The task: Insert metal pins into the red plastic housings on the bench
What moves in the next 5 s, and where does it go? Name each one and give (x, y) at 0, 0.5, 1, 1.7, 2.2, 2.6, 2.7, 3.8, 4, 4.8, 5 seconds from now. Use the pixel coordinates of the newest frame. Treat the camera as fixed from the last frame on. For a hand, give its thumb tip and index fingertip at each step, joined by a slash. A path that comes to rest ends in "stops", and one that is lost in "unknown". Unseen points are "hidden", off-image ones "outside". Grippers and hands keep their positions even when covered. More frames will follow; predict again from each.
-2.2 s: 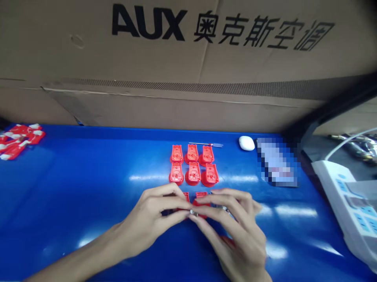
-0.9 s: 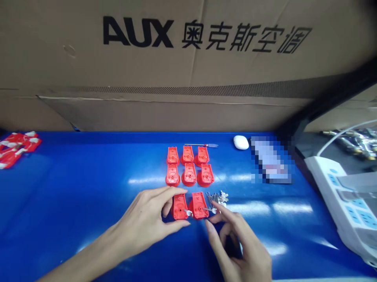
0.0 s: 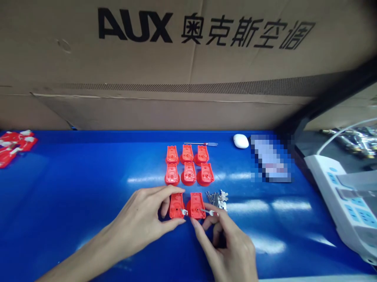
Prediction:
right hand: (197, 222)/(203, 207) (215, 224)/(214, 203) (216, 205)/(213, 197) (212, 200)/(212, 200) (213, 199)/(213, 203) (213, 196)/(214, 202) (215, 196)/(217, 198) (219, 197)/(215, 194) (218, 197)/(211, 194) (219, 203)/(207, 195) (227, 205)/(210, 196)

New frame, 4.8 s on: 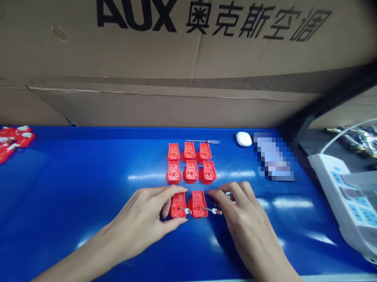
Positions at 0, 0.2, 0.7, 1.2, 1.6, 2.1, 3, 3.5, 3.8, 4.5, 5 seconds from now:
right hand: (222, 201)/(209, 193) (229, 204)/(212, 194) (232, 205)/(210, 197) (231, 207)/(205, 197) (233, 208)/(211, 194) (229, 207)/(209, 197) (242, 205)/(233, 198) (242, 212)/(244, 216) (236, 216)/(235, 222) (215, 233)/(211, 231) (214, 229)/(203, 218)

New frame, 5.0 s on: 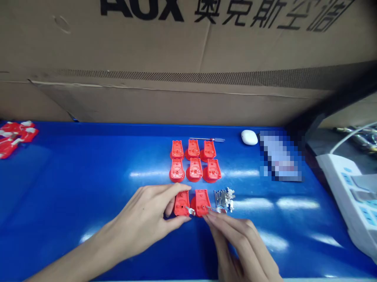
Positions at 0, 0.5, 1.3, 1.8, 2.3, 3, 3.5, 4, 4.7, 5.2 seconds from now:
left hand: (185, 214)/(191, 190) (185, 215)/(192, 191) (185, 216)/(191, 190) (184, 215)/(191, 191) (182, 215)/(191, 193) (181, 212)/(190, 195) (183, 211)/(190, 196) (177, 209)/(188, 194) (177, 210)/(188, 193) (183, 215)/(190, 193)
right hand: (218, 228)/(207, 217) (215, 223)/(209, 214) (219, 219)/(206, 207) unknown

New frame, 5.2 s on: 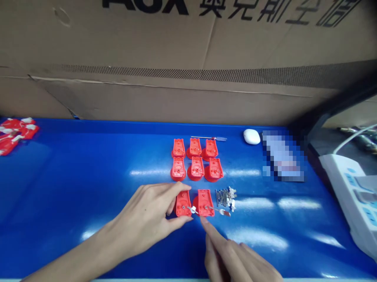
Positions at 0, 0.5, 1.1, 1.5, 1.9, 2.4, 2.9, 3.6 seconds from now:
red plastic housing: (183, 203) (183, 203) (182, 200) (183, 199) (183, 201) (155, 177) (159, 146) (163, 145)
red plastic housing: (205, 202) (205, 202) (205, 202) (205, 202) (205, 202) (183, 209) (159, 175) (161, 164)
metal pin with white head: (193, 209) (193, 209) (193, 209) (193, 209) (194, 208) (158, 178) (163, 141) (166, 139)
left hand: (184, 213)/(192, 191) (186, 214)/(193, 191) (183, 218)/(183, 197) unknown
right hand: (210, 237)/(204, 218) (213, 235)/(208, 208) (223, 239)/(219, 221) (230, 242)/(228, 228) (215, 230)/(207, 212) (198, 232)/(186, 226) (166, 188)/(165, 194) (169, 174)/(167, 184)

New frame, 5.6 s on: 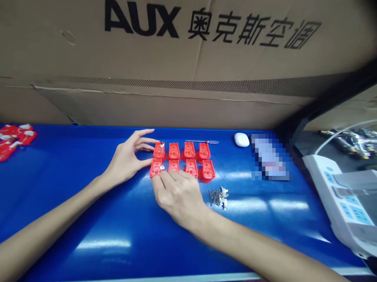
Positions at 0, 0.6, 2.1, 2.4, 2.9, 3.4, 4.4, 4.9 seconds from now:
red plastic housing: (174, 150) (174, 150) (174, 150) (174, 154) (174, 194) (179, 205) (180, 210) (180, 210)
red plastic housing: (174, 167) (174, 167) (173, 170) (173, 175) (174, 226) (182, 239) stops
left hand: (161, 160)/(155, 132) (159, 160)/(154, 132) (161, 178)/(150, 155) (159, 181)/(149, 156) (146, 205)/(144, 183) (170, 214)/(184, 203) (199, 221)/(204, 180) (195, 221)/(204, 178)

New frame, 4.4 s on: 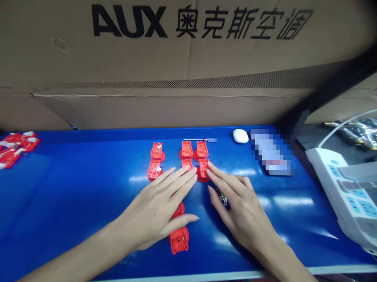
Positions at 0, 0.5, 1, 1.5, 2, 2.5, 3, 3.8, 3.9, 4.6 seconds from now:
red plastic housing: (179, 240) (179, 240) (176, 235) (203, 217) (200, 203) stops
left hand: (197, 220)/(201, 179) (194, 220)/(201, 177) (166, 215)/(184, 203) (172, 217)/(185, 204) (183, 215)/(193, 189) (188, 218)/(191, 189) (183, 221)/(188, 188) stops
right hand: (213, 190)/(204, 172) (211, 189)/(204, 171) (183, 255)/(175, 237) (214, 234)/(202, 222) (210, 219)/(200, 209) (210, 219)/(201, 209) (222, 204)/(218, 188) (213, 204)/(208, 187) (212, 203)/(208, 187) (213, 214)/(210, 195)

